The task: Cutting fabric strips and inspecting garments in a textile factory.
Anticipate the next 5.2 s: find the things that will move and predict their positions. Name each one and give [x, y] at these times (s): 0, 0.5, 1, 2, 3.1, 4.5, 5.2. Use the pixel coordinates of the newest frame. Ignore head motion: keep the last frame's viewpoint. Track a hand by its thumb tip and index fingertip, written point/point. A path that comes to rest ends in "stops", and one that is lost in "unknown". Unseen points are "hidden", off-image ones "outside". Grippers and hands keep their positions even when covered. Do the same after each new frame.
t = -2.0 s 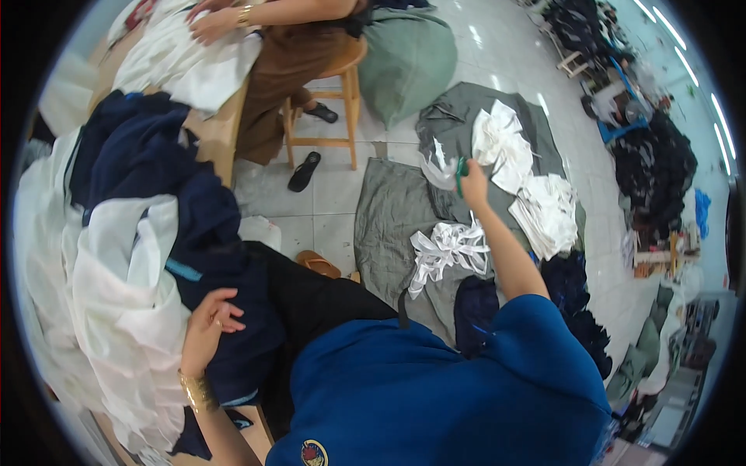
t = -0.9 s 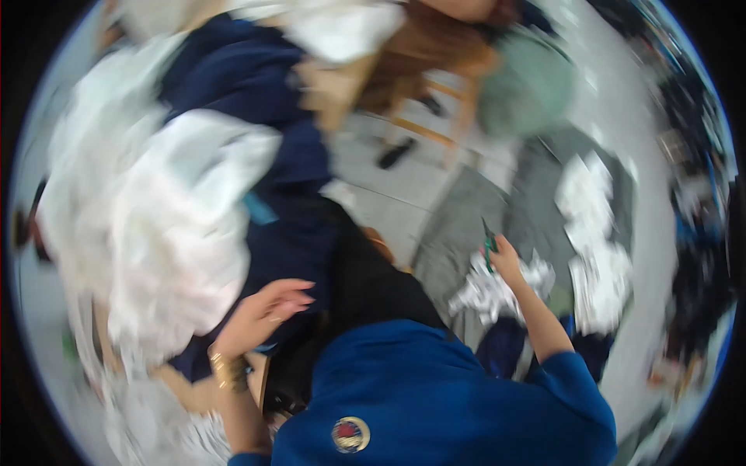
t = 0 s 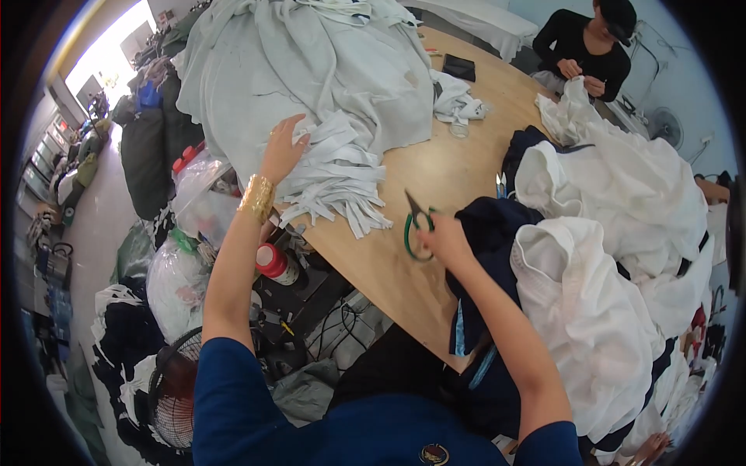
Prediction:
green-handled scissors: [417, 225] [428, 205] stops
large bundle of white fabric strips: [332, 172] [339, 179] [329, 179] [322, 206] [385, 153] [517, 253] [493, 239]
left hand: [306, 134]/[305, 118] [332, 185]/[333, 172] [339, 220]/[346, 207] [358, 245]/[348, 219] [328, 222]/[323, 208] [340, 223]/[329, 208] [404, 172]/[412, 161]
right hand: [420, 232]/[428, 226] [437, 194]/[438, 196] [350, 161]/[351, 141] [362, 220]/[358, 213] [410, 154]/[400, 147] [536, 257]/[529, 230] [504, 237]/[497, 193]

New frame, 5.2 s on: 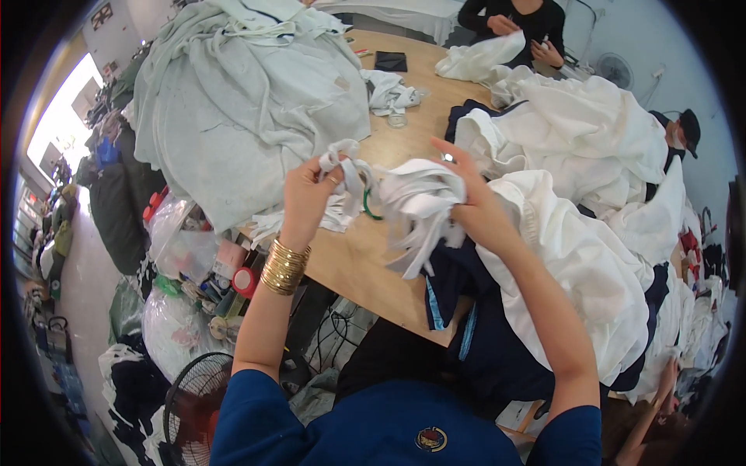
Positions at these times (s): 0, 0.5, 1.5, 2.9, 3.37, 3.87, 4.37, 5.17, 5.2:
large bundle of white fabric strips: [422, 207] [452, 187] [683, 332] [691, 294] [725, 276] hidden hidden hidden hidden
left hand: [339, 170]/[345, 158] [430, 169]/[439, 154] [588, 300]/[602, 278] [585, 304]/[602, 284] [580, 303]/[593, 281] [575, 304]/[587, 282] [582, 301]/[598, 283] [343, 259]/[342, 247] [333, 258]/[331, 246]
right hand: [444, 206]/[426, 166] [468, 178]/[463, 148] [694, 330]/[699, 319] [702, 303]/[709, 288] unknown

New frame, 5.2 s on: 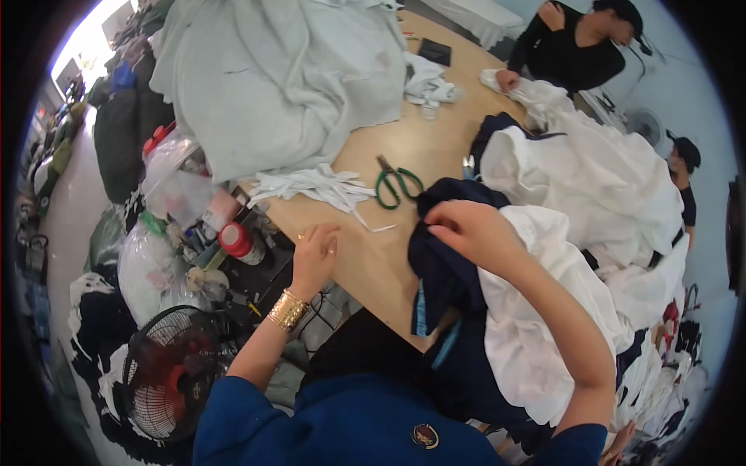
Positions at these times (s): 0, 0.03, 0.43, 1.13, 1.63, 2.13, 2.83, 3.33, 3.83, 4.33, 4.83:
small bundle of white fabric strips: hidden hidden hidden hidden hidden hidden [313, 215] [329, 224] [315, 221] [335, 201] [319, 181]
loose bunch of white fabric strips: [310, 188] [310, 188] [284, 190] [321, 123] [301, 164] [315, 175] [310, 173] [327, 173] stops
left hand: [337, 244]/[339, 232] [327, 240]/[328, 227] [310, 224]/[303, 206] [315, 228]/[303, 202] [290, 199]/[279, 177] [297, 215]/[288, 205] [298, 216]/[288, 201] [316, 176]/[316, 166] [280, 134]/[278, 132] [261, 183]/[265, 178] [301, 150]/[302, 143]
right hand: [438, 231]/[438, 223] [413, 225]/[414, 217] [314, 190]/[319, 176] [335, 116]/[335, 119] [317, 157]/[319, 160] [329, 153]/[337, 149] [319, 208]/[324, 196] [326, 215]/[330, 200] [321, 218]/[325, 200] [316, 187]/[328, 188] [306, 158]/[303, 149]

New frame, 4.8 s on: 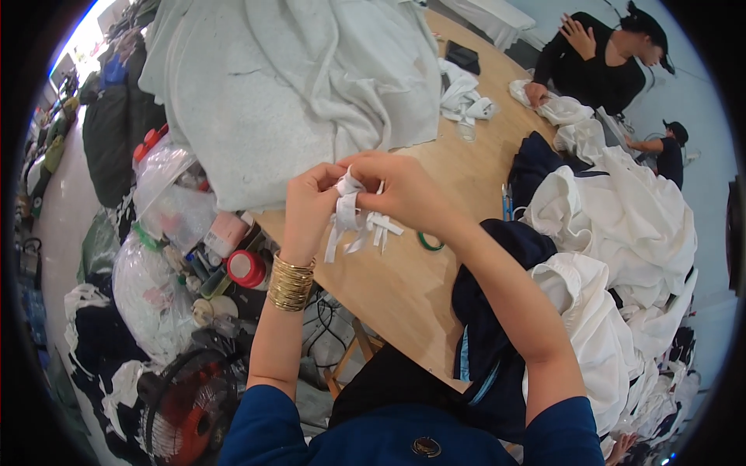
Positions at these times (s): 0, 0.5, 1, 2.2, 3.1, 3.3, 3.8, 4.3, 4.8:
green-handled scissors: [430, 238] [430, 238] [430, 238] [430, 238] [430, 238] [430, 238] [439, 211] [423, 202] [409, 204]
small bundle of white fabric strips: [352, 207] [420, 184] [382, 172] [476, 101] [476, 101] [476, 101] hidden hidden hidden
loose bunch of white fabric strips: [380, 230] [362, 212] [362, 220] [360, 211] [349, 211] [350, 202] [347, 211] stops
left hand: [344, 183]/[343, 172] [336, 215]/[325, 212] [365, 158]/[370, 155] [365, 241]/[366, 214] [356, 236]/[372, 220] [350, 221]/[369, 207] [431, 237]/[438, 227] [433, 207]/[418, 168] [404, 217]/[396, 185]
right hand: [357, 200]/[354, 188] [423, 167]/[425, 161] [381, 164]/[387, 150] [500, 95]/[500, 86] [542, 371]/[542, 347] [560, 388]/[567, 368] [539, 432]/[547, 420] [520, 443]/[526, 432] [519, 421]/[520, 407]

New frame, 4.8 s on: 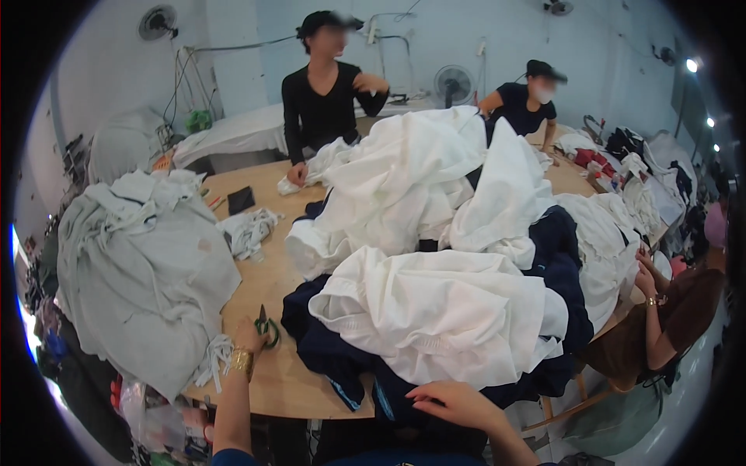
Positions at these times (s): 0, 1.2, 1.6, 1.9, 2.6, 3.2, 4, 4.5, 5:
green-handled scissors: [266, 327] [218, 416] [215, 458] [209, 457] hidden hidden hidden hidden hidden
blue thread snips: [304, 274] [304, 274] [304, 274] [304, 274] [304, 274] [304, 274] [283, 278] [358, 334] [508, 387]
left hand: [268, 337]/[249, 323] [217, 421]/[225, 411] [209, 454]/[216, 452] [202, 455]/[207, 454] [179, 435]/[175, 430] [297, 363]/[302, 357] [289, 281]/[278, 282] [365, 338]/[359, 339] [442, 392]/[448, 383]
right hand: [420, 405]/[413, 394] [350, 433]/[342, 425] [343, 447]/[333, 439] [350, 452]/[344, 443] [352, 443]/[350, 435] [401, 422]/[398, 414] [397, 428]/[395, 421] [429, 400]/[426, 373] [503, 388]/[491, 381]

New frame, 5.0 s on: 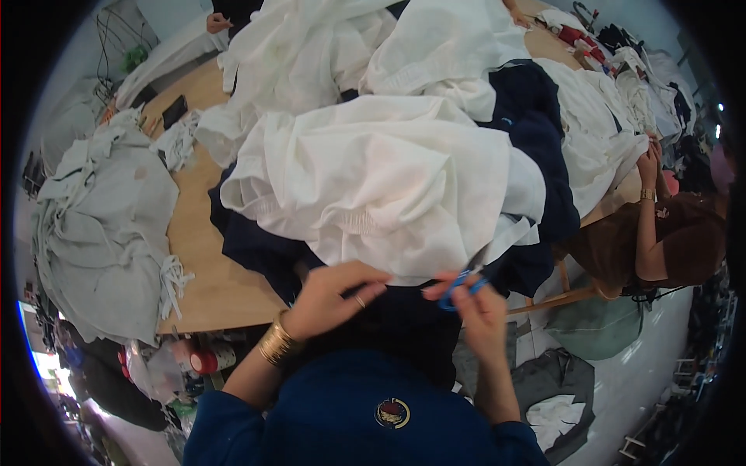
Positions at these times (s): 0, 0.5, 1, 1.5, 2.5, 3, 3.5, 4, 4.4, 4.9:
blue thread snips: [462, 288] [516, 270] [448, 253] [280, 327] [216, 265] stops
single white fabric strip: hidden hidden hidden hidden [148, 267] [346, 291] [381, 340] hidden hidden hidden
white garment with elastic waistband: [385, 186] [385, 186] [385, 186] [385, 186] [385, 186] [385, 186] [385, 186] [385, 186] [385, 186] [362, 186]
left hand: [378, 288]/[384, 276] [388, 278]/[396, 259] [368, 249]/[389, 235] [202, 292]/[196, 285] [154, 274]/[149, 274] [320, 307]/[324, 298] [353, 351]/[355, 353] [358, 321]/[363, 320] [382, 269]/[385, 252] [363, 246]/[340, 218]
right hand: [456, 287]/[441, 274] [502, 265]/[492, 265] [437, 255]/[428, 248] [295, 335]/[288, 323] [304, 313]/[293, 301] [375, 266]/[354, 275] [402, 309]/[404, 299] [476, 232]/[464, 218] [448, 253]/[428, 235] [375, 213]/[378, 198]

